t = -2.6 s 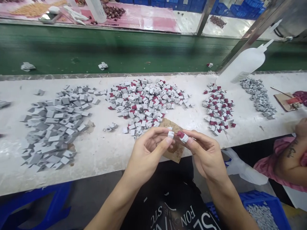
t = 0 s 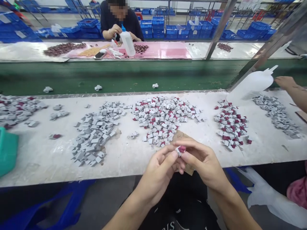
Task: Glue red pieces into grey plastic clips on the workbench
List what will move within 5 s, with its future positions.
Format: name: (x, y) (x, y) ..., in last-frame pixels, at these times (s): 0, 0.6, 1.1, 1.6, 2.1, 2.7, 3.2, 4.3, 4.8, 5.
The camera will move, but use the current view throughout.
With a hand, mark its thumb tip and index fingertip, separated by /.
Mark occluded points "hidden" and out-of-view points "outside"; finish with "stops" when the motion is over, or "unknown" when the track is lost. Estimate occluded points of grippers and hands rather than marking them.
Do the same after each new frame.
red and grey plastic piece: (181, 150) (209, 150) (196, 151) (191, 148) (203, 145) (202, 147) (187, 107) (153, 88) stops
grey plastic clip: hidden (101, 159) (138, 154) (141, 153) (180, 145) (195, 146) (181, 107) (151, 88) stops
red and grey plastic piece: hidden hidden (216, 93) (216, 93) (216, 93) (216, 93) (216, 93) (185, 142) (197, 154) (193, 151)
grey plastic clip: hidden hidden hidden hidden hidden hidden hidden hidden (102, 162) (123, 158)
left hand: (182, 149)/(185, 154) (103, 158)/(102, 153) (135, 156)/(138, 152) (142, 156)/(140, 152) (182, 148)/(177, 144) (196, 151)/(195, 146) (182, 110)/(181, 107) (179, 142)/(180, 139) (108, 158)/(107, 159) (127, 156)/(126, 155)
right hand: (180, 153)/(176, 144) (210, 152)/(213, 147) (201, 155)/(199, 149) (195, 153)/(190, 148) (203, 148)/(200, 143) (198, 151)/(195, 145) (194, 111)/(192, 105) (188, 144)/(186, 140) (202, 158)/(200, 153) (197, 156)/(194, 151)

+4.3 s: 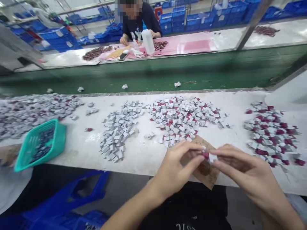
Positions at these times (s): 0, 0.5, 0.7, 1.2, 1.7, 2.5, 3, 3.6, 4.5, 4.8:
red and grey plastic piece: (209, 157) (222, 169) (216, 165) (215, 160) (234, 161) (205, 84) (189, 81) (171, 87) stops
grey plastic clip: hidden (121, 158) (139, 157) (157, 160) (223, 157) (201, 83) (187, 81) (169, 88) stops
red and grey plastic piece: hidden (262, 89) (262, 89) (262, 89) (262, 89) (262, 89) (225, 76) (194, 140) (211, 159) (211, 158)
grey plastic clip: hidden hidden hidden hidden hidden hidden hidden hidden (138, 149) (149, 154)
left hand: (199, 152)/(201, 148) (126, 154)/(126, 155) (143, 156)/(142, 154) (160, 160)/(158, 156) (220, 159)/(218, 153) (201, 85)/(196, 88) (193, 75)/(190, 73) (198, 142)/(202, 147) (141, 151)/(138, 149) (152, 154)/(148, 152)
right hand: (211, 156)/(208, 149) (226, 172)/(223, 165) (220, 169)/(216, 162) (217, 163)/(213, 158) (228, 161)/(223, 153) (226, 102)/(228, 97) (218, 77)/(221, 76) (202, 149)/(198, 149) (215, 165)/(211, 162) (216, 164)/(209, 161)

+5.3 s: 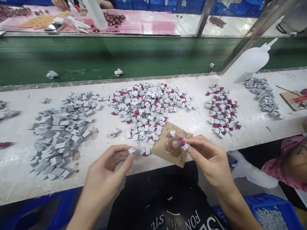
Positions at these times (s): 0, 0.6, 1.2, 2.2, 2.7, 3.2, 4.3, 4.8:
red and grey plastic piece: (184, 144) (186, 141) (174, 100) (143, 71) stops
grey plastic clip: (131, 150) (177, 138) (168, 99) (141, 72) stops
red and grey plastic piece: (212, 65) (212, 65) (212, 65) (176, 76) (165, 157) (189, 157) (177, 149) (191, 148)
grey plastic clip: hidden hidden hidden hidden hidden hidden (131, 157) (179, 145)
left hand: (135, 154)/(130, 151) (182, 141)/(183, 138) (173, 96)/(172, 97) (171, 80)/(172, 78) (167, 154)/(167, 151) (70, 178)/(75, 167) (131, 160)/(133, 155) (183, 147)/(186, 142)
right hand: (186, 146)/(183, 142) (188, 143)/(186, 138) (180, 99)/(179, 91) (171, 82)/(172, 74) (167, 161)/(165, 148) (190, 158)/(190, 154) (184, 149)/(179, 150) (194, 146)/(192, 140)

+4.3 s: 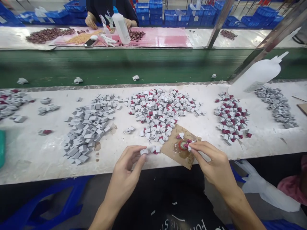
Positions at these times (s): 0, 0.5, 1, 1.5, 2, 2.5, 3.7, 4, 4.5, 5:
red and grey plastic piece: (188, 146) (202, 143) (197, 145) (176, 80) (168, 74) (144, 83) stops
grey plastic clip: (144, 151) (190, 142) (190, 144) (172, 81) (161, 81) (142, 83) stops
red and grey plastic piece: (214, 76) (214, 76) (214, 76) (214, 76) (186, 63) (190, 107) (192, 148) (188, 148) (188, 145) (189, 145)
grey plastic clip: hidden hidden hidden hidden hidden hidden (123, 157) (135, 154) (136, 157) (140, 154)
left hand: (145, 154)/(146, 150) (193, 145)/(196, 140) (195, 146)/(196, 144) (175, 81)/(173, 82) (170, 74)/(170, 73) (185, 118)/(184, 116) (125, 157)/(117, 150) (137, 156)/(136, 152) (140, 158)/(138, 156) (145, 154)/(142, 153)
right hand: (193, 149)/(188, 149) (203, 145)/(201, 139) (197, 147)/(194, 143) (195, 85)/(194, 79) (184, 74)/(185, 74) (189, 117)/(187, 113) (198, 150)/(198, 144) (192, 150)/(192, 144) (192, 149)/(189, 145) (192, 147)/(188, 144)

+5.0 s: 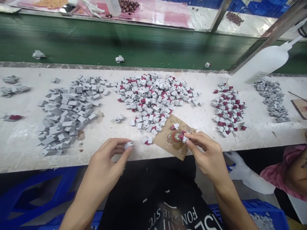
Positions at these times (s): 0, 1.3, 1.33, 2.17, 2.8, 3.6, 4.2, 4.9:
red and grey plastic piece: (183, 137) (189, 98) (186, 90) (112, 61) stops
grey plastic clip: (129, 145) (179, 102) (177, 93) (148, 80) (109, 62) stops
red and grey plastic piece: (207, 65) (207, 65) (207, 65) (186, 56) (192, 150) (186, 147) (188, 136) (183, 137)
grey plastic clip: hidden hidden hidden hidden hidden (69, 140) (125, 143) (125, 142)
left hand: (134, 145)/(131, 144) (185, 102)/(183, 101) (183, 95)/(181, 93) (174, 67)/(176, 62) (162, 141)/(164, 135) (78, 141)/(74, 140) (124, 145)/(125, 136) (126, 146)/(126, 138)
right hand: (186, 139)/(182, 135) (187, 104)/(185, 96) (186, 98)/(185, 89) (182, 62)/(181, 60) (191, 149)/(188, 143) (188, 148)/(187, 142) (189, 139)/(186, 134) (187, 141)/(183, 137)

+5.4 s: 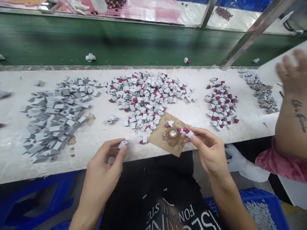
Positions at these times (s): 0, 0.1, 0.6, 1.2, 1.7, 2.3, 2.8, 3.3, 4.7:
red and grey plastic piece: (188, 132) (190, 131) (195, 130) (188, 135) (184, 134) (182, 138) (179, 140) (174, 125) (122, 55)
grey plastic clip: (123, 144) (130, 142) (163, 136) (159, 133) (167, 134) (172, 136) (172, 138) (167, 123) (119, 57)
left hand: (128, 144)/(124, 142) (135, 143)/(128, 139) (166, 136)/(167, 132) (165, 134)/(159, 135) (172, 135)/(173, 130) (177, 138)/(175, 134) (178, 144)/(178, 140) (175, 124)/(177, 124) (54, 95)/(49, 98)
right hand: (189, 134)/(187, 129) (191, 133)/(188, 128) (196, 133)/(190, 127) (190, 136)/(187, 130) (185, 138)/(185, 128) (181, 141)/(182, 133) (178, 145)/(178, 138) (173, 128)/(171, 122) unknown

